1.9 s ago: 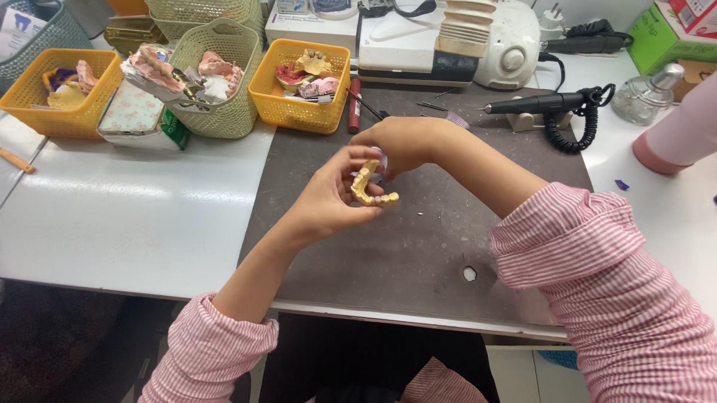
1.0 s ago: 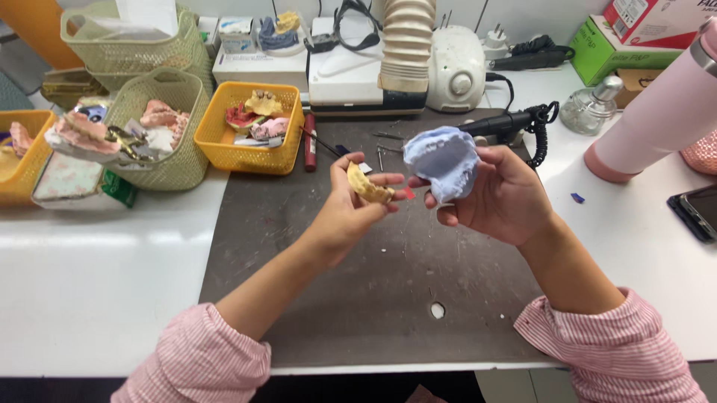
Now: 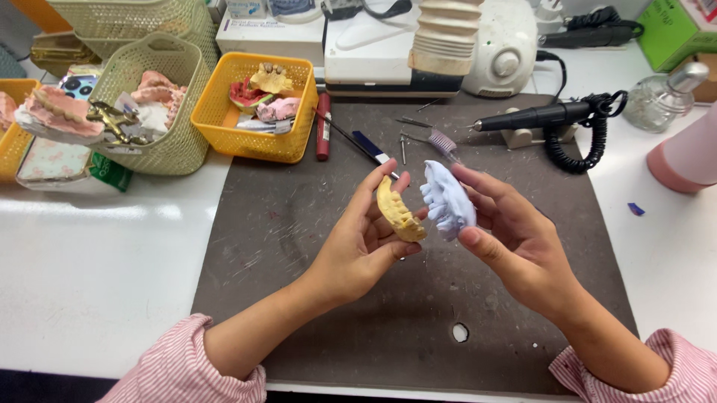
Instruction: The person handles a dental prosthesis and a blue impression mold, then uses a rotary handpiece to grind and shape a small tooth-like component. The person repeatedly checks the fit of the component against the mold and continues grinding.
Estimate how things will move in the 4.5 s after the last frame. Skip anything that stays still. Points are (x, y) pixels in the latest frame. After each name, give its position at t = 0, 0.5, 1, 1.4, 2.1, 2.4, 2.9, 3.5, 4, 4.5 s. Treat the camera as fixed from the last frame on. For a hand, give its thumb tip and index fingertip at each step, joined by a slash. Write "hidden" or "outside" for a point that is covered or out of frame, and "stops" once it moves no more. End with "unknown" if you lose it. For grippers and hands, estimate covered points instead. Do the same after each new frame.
yellow lower dental cast: (398, 213) (412, 228) (394, 218) (421, 265) (440, 268) (447, 283) (449, 295) (438, 289) (435, 288) (431, 281)
blue upper dental cast: (447, 200) (443, 217) (424, 215) (430, 240) (429, 243) (427, 262) (436, 268) (433, 262) (425, 262) (423, 256)
left hand: (408, 248)/(391, 163) (416, 265)/(401, 169) (410, 240)/(398, 185) (401, 218)/(442, 218) (434, 283)/(415, 223) (443, 301)/(414, 247) (446, 315)/(415, 254) (424, 301)/(418, 238) (425, 293)/(423, 239) (417, 285)/(423, 229)
right hand: (467, 231)/(460, 168) (460, 256)/(449, 189) (432, 245)/(437, 206) (415, 269)/(428, 202) (413, 278)/(430, 213) (421, 268)/(432, 237) (423, 286)/(443, 241) (426, 308)/(429, 242) (424, 304)/(430, 252) (422, 296)/(427, 246)

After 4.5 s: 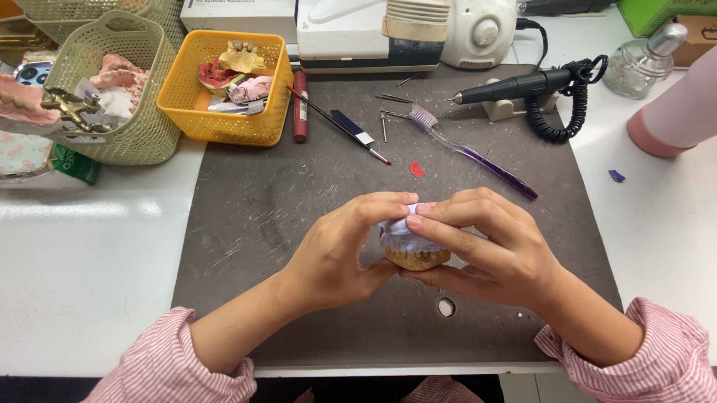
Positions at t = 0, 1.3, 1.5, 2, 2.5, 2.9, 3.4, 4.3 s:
yellow lower dental cast: (417, 259) (414, 248) (410, 238) (407, 213) (387, 199) (388, 199) (390, 191) (391, 203)
blue upper dental cast: (408, 234) (413, 225) (408, 217) (409, 186) (418, 196) (417, 204) (420, 188) (432, 202)
left hand: (404, 264)/(406, 206) (394, 254)/(404, 200) (390, 246)/(400, 190) (380, 202)/(399, 186) (391, 226)/(386, 170) (390, 226)/(388, 170) (390, 212)/(394, 167) (389, 230)/(395, 173)
right hand: (409, 275)/(410, 223) (407, 266)/(408, 202) (407, 257)/(405, 195) (401, 227)/(424, 178) (431, 245)/(426, 178) (427, 248)/(423, 180) (432, 231)/(423, 160) (452, 249)/(447, 161)

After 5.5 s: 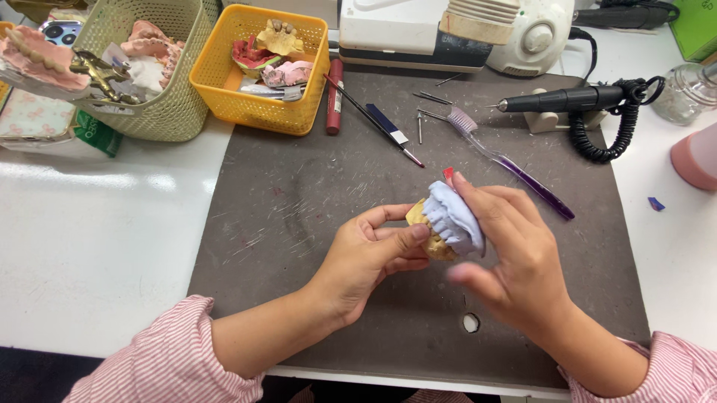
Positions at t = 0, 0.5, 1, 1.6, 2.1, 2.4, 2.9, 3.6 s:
yellow lower dental cast: (430, 233) (449, 260) (446, 259) (451, 251) (450, 259) (453, 270) (468, 230) (424, 208)
blue upper dental cast: (454, 217) (468, 237) (455, 229) (454, 223) (453, 231) (456, 241) (483, 202) (454, 197)
left hand: (422, 227)/(427, 211) (431, 288)/(436, 197) (428, 277)/(425, 208) (436, 285)/(431, 205) (424, 272)/(427, 211) (418, 272)/(428, 218) (433, 248)/(451, 215) (423, 227)/(437, 216)
right hand: (434, 266)/(462, 180) (435, 276)/(464, 197) (461, 296)/(453, 190) (444, 270)/(445, 203) (428, 278)/(449, 204) (427, 284)/(455, 209) (441, 237)/(494, 173) (457, 242)/(474, 172)

